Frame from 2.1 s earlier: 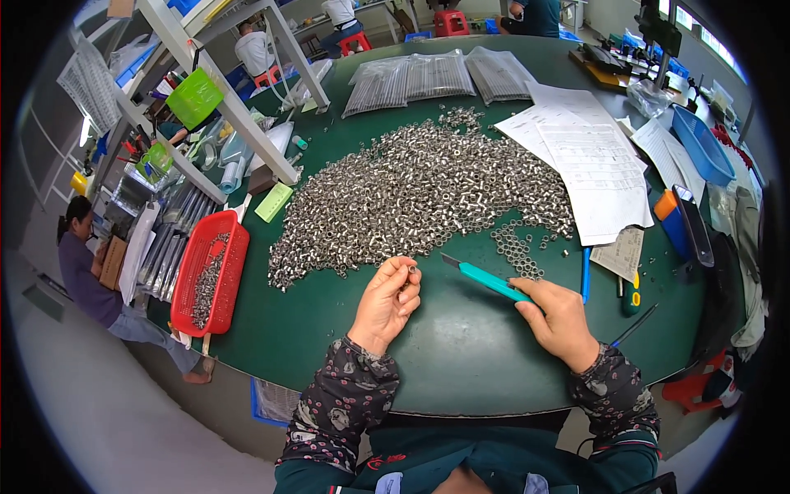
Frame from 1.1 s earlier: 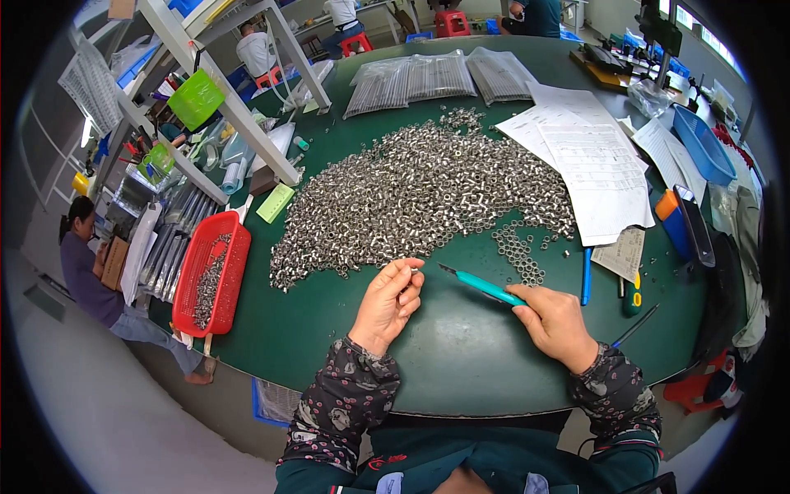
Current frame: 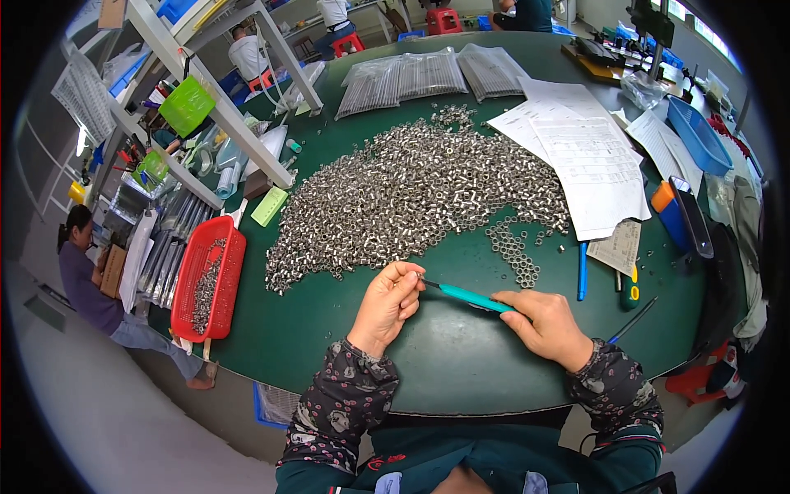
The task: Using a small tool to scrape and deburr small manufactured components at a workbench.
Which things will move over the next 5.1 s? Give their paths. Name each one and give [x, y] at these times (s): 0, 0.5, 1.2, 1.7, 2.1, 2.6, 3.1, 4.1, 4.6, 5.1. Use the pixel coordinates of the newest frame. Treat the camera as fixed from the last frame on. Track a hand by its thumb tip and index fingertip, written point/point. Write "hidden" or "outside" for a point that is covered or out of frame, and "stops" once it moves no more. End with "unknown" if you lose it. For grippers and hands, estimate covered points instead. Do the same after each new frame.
teal utility knife: [473, 298] [474, 299] [474, 300] [480, 287] [478, 291] [476, 294] [475, 296] [483, 284] [476, 294] [474, 298]
right hand: [505, 315]/[499, 298] [507, 318]/[503, 292] [507, 321]/[502, 291] [511, 311]/[512, 282] [510, 314]/[509, 284] [507, 315]/[506, 289] [508, 316]/[506, 287] [512, 309]/[514, 280] [507, 314]/[506, 287] [506, 317]/[504, 291]

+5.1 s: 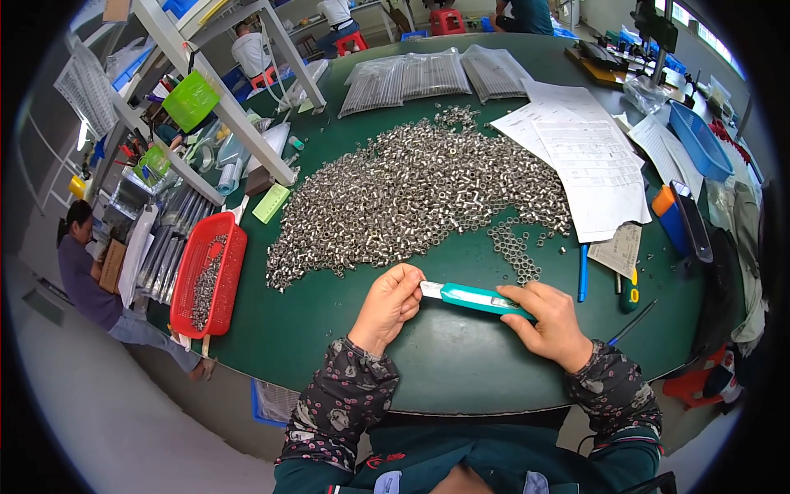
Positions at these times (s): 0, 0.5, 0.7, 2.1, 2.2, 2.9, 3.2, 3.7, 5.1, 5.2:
teal utility knife: [475, 298] [488, 291] [489, 286] [505, 262] [495, 276] [479, 295] stops
left hand: [415, 272]/[420, 279] [399, 263]/[409, 283] [399, 262]/[410, 282] [422, 270]/[424, 265] [407, 270]/[409, 264] [413, 269]/[419, 265] [415, 270]/[421, 265] [416, 271]/[423, 268] [415, 268]/[421, 275] [415, 268]/[421, 276]
right hand: [507, 318]/[505, 291] [519, 306]/[517, 280] [520, 304]/[519, 278] [527, 291]/[532, 263] [518, 300]/[520, 273] [507, 315]/[502, 294] [507, 314]/[502, 293] [507, 312]/[506, 288] stops

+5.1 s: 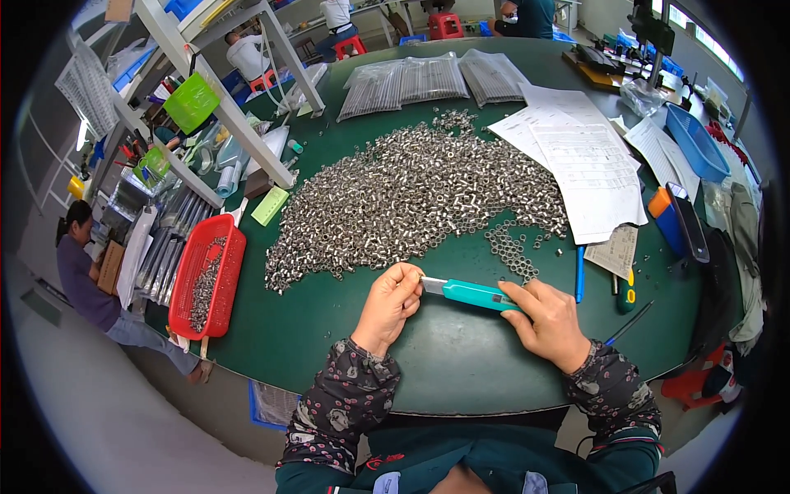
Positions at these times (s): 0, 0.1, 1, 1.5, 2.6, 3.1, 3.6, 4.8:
teal utility knife: [476, 295] [476, 295] [475, 299] [476, 301] [476, 299] [475, 300] [474, 300] [489, 281]
small metal ring: [420, 278] [420, 278] [415, 275] [419, 277] [421, 280] [419, 285] [416, 285] [405, 272]
left hand: [414, 270]/[419, 277] [414, 270]/[419, 278] [405, 267]/[411, 270] [412, 272]/[420, 272] [414, 272]/[418, 282] [413, 269]/[414, 289] [408, 267]/[414, 287] [396, 262]/[407, 285]
right hand: [509, 314]/[506, 286] [509, 313]/[506, 287] [507, 318]/[505, 290] [504, 320]/[501, 297] [507, 317]/[507, 291] [507, 318]/[505, 293] [506, 318]/[505, 291] [525, 300]/[518, 282]

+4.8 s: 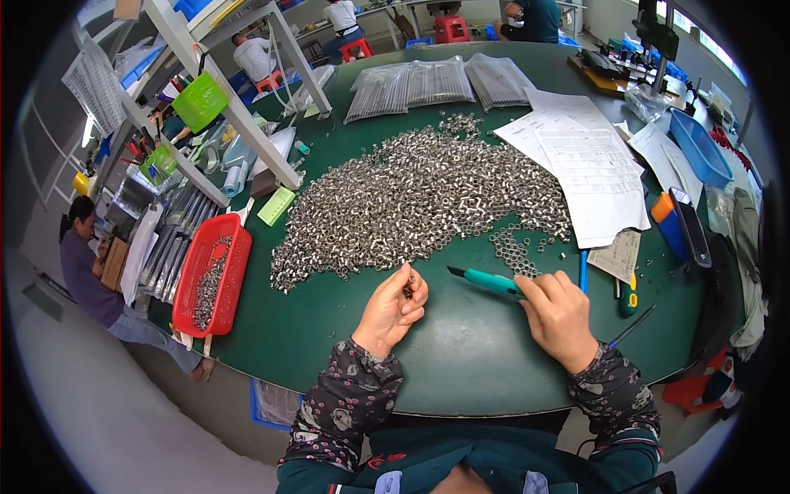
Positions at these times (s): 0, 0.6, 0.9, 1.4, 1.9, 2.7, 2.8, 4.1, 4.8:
teal utility knife: [494, 283] [490, 293] [487, 297] [484, 300] [481, 305] [490, 287] [490, 290] [486, 294] [483, 301]
small metal ring: [410, 273] [421, 270] stops
left hand: [402, 262]/[412, 286] [414, 270]/[423, 263] [418, 274]/[422, 265] [418, 273]/[425, 266] [420, 274]/[428, 271] [417, 272]/[423, 270] stops
right hand: [529, 303]/[522, 284] [519, 313]/[518, 287] [513, 319]/[512, 293] [509, 321]/[508, 299] [507, 326]/[502, 308] [509, 318]/[510, 294] [510, 316]/[511, 292] [510, 317]/[511, 291] [506, 322]/[506, 299]

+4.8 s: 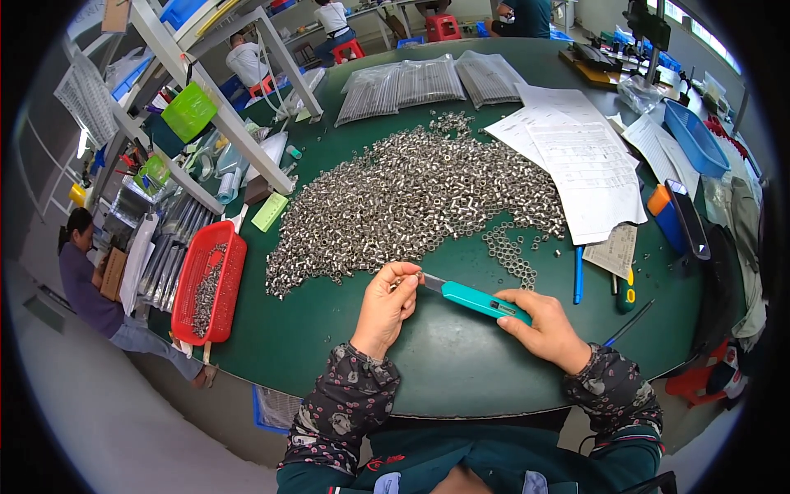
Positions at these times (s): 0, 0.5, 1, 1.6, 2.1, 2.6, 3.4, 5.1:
teal utility knife: [476, 301] [476, 302] [476, 303] [554, 215] [532, 237] [500, 261] [482, 298] [478, 301]
small metal ring: hidden hidden hidden hidden hidden [393, 267] [425, 278] [423, 284]
left hand: [414, 277]/[415, 268] [417, 281]/[421, 275] [412, 278]/[420, 272] [494, 295]/[490, 296] [517, 289]/[508, 284] [383, 266]/[387, 259] [416, 277]/[423, 274] [415, 277]/[423, 277]
right hand: [501, 323]/[501, 299] [504, 325]/[502, 301] [502, 323]/[500, 299] [562, 251]/[569, 229] [546, 272]/[555, 244] [525, 288]/[529, 261] [506, 320]/[505, 294] [504, 319]/[503, 294]

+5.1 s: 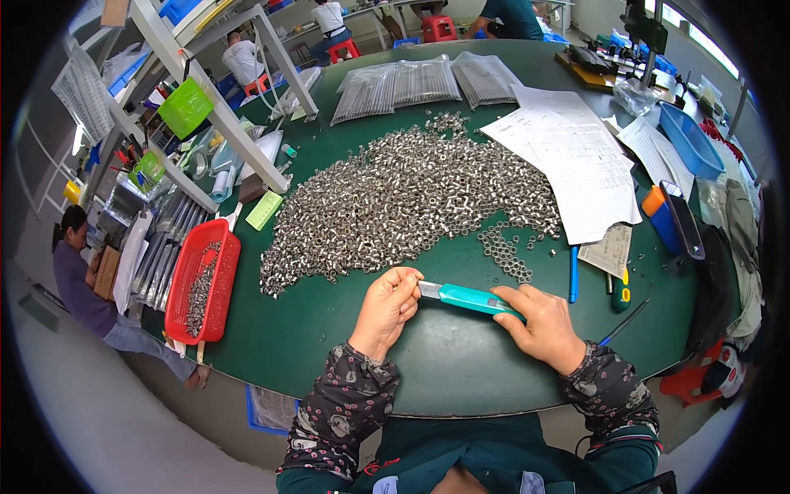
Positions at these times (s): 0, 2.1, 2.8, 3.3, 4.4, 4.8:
small metal ring: [418, 283] [414, 287] [415, 290] [413, 300] [422, 311] hidden
left hand: [410, 276]/[418, 276] [407, 269]/[412, 288] [409, 270]/[413, 291] [414, 279]/[408, 300] [428, 295]/[412, 314] [407, 273]/[413, 287]
right hand: [500, 318]/[499, 293] [502, 320]/[500, 294] [498, 324]/[495, 303] [501, 324]/[498, 300] [530, 309]/[508, 287] [517, 309]/[513, 281]

